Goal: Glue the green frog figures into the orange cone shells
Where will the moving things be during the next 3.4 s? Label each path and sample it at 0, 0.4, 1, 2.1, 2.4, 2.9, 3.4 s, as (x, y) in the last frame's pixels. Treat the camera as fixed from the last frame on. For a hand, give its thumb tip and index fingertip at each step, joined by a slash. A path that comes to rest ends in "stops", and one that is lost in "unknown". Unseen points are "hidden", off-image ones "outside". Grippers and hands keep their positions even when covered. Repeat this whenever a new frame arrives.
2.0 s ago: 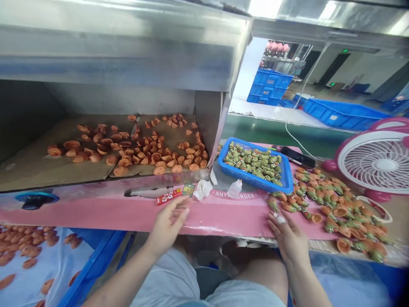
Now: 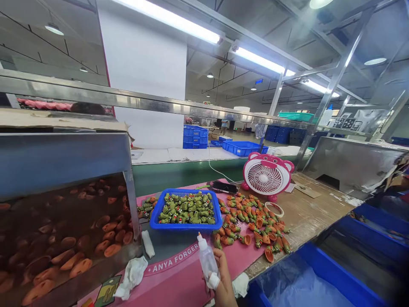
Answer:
clear plastic glue bottle: (208, 260) (209, 295) outside outside outside outside outside
right hand: (211, 270)/(208, 254) (218, 304)/(216, 277) outside outside outside outside outside

